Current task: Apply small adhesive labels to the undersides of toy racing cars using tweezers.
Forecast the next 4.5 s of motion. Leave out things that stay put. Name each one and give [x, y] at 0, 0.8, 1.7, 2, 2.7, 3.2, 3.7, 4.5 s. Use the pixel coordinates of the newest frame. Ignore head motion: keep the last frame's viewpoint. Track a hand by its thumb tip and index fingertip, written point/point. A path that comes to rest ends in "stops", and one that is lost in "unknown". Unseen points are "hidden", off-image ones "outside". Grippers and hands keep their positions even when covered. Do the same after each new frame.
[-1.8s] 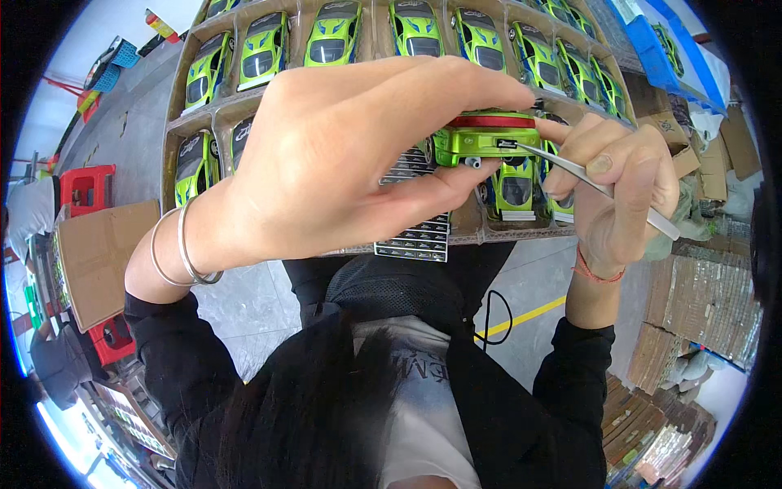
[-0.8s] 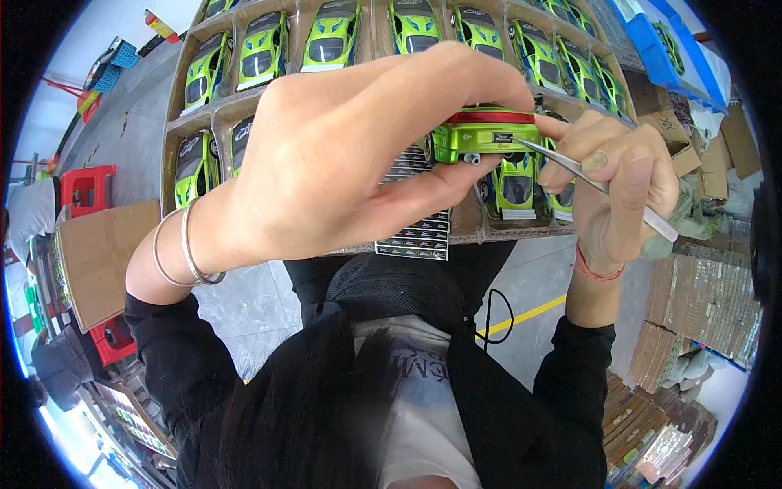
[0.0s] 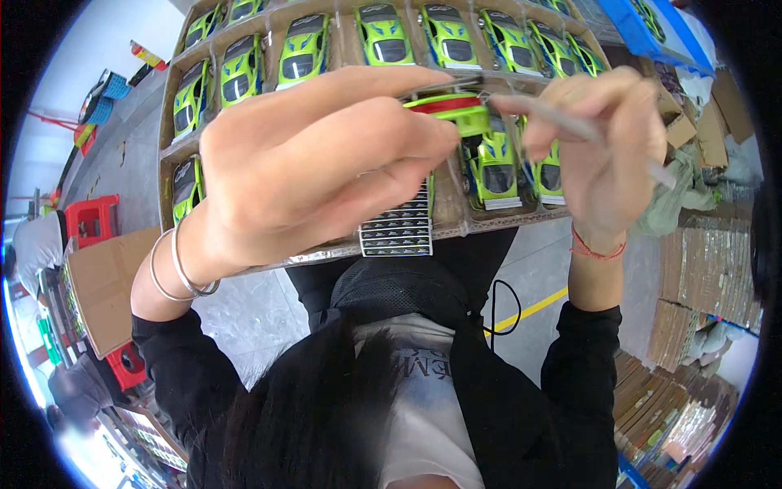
green toy racing car: [450, 110] [623, 125] [595, 141] [585, 146] stops
green toy racing car: hidden hidden [493, 48] [410, 56] [417, 67] [426, 66] [446, 124] [451, 122]
metal tweezers: [584, 132] [688, 252] [588, 173] [508, 124] [501, 122] [507, 128] [560, 155] [556, 151]
left hand: [397, 156]/[422, 124] [622, 190]/[631, 183] [536, 43]/outside [403, 84]/outside [401, 96]/[416, 3] [403, 101]/[422, 9] [409, 145]/[449, 65] [411, 143]/[452, 62]
right hand: [640, 98]/[576, 126] [708, 259]/[692, 253] [607, 131]/[563, 158] [472, 84]/[465, 124] [462, 87]/[455, 118] [469, 94]/[462, 122] [627, 120]/[570, 140] [605, 104]/[559, 132]

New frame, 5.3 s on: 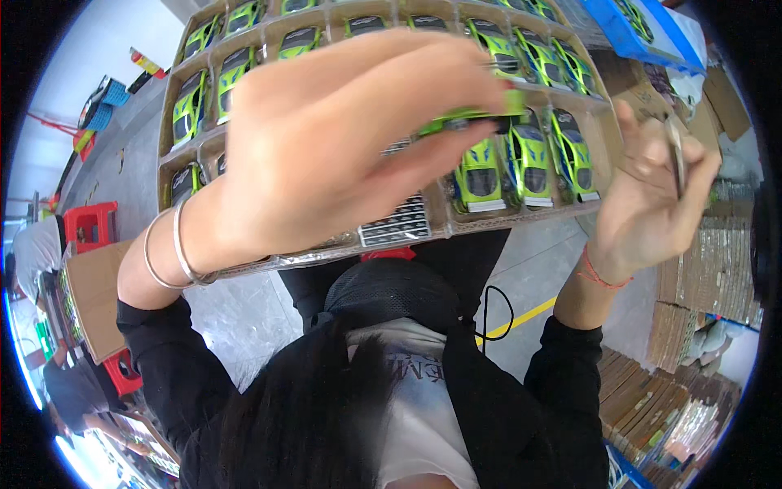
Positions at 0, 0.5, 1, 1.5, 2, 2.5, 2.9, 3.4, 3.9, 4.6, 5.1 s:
green toy racing car: [571, 153] [571, 153] [571, 153] [571, 153] [571, 153] [571, 153] [571, 153] [571, 153] [584, 137] [614, 96] [607, 76]
green toy racing car: [477, 108] [594, 125] [594, 145] [594, 145] [594, 145] [594, 145] [594, 145] [594, 145] [608, 121] [610, 78] [597, 53]
metal tweezers: [676, 156] [676, 279] [516, 211] [434, 148] outside hidden hidden hidden hidden hidden hidden
sheet of small black labels: [395, 218] [395, 218] [395, 218] [386, 129] outside outside outside stops
cardboard tray of toy cars: [385, 92] [385, 92] [385, 92] [385, 92] [385, 92] [385, 92] [385, 92] [385, 92] [423, 70] [510, 167] [547, 183]
left hand: [438, 122]/[476, 85] [624, 183]/[632, 171] [390, 39]/[405, 23] [195, 196]/[192, 174] [207, 216]/[195, 192] [209, 219]/[202, 199] [200, 218]/[189, 199] [137, 142]/[146, 126] [200, 174]/[198, 158] [235, 92]/[247, 89] [378, 34]/[400, 36]
right hand: [705, 166]/[672, 162] [695, 303]/[679, 282] [470, 247]/[488, 183] [433, 177]/[411, 136] outside outside outside [440, 269]/[423, 266] [324, 310]/[312, 275] [511, 436]/[508, 376] [585, 413]/[587, 376]

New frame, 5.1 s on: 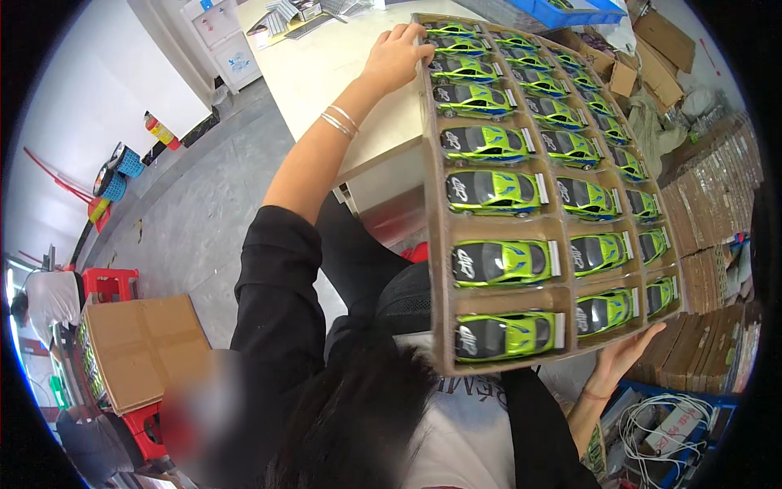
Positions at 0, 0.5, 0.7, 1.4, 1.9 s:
green toy racing car: [572, 62] [528, 55] [470, 48] [320, 66] [310, 85]
green toy racing car: [560, 50] [500, 37] [434, 31] [276, 76] [262, 100]
cardboard tray of toy cars: [556, 165] [553, 168] [522, 166] [442, 126] [438, 162]
left hand: [409, 61]/[425, 61] [393, 162]/[400, 146] [389, 256]/[376, 228] [424, 273]/[395, 266] [301, 331]/[302, 333]
right hand: [661, 328]/[648, 299] [678, 273]/[666, 257] [674, 239]/[668, 228] [579, 83]/[570, 89] [574, 83]/[574, 85]

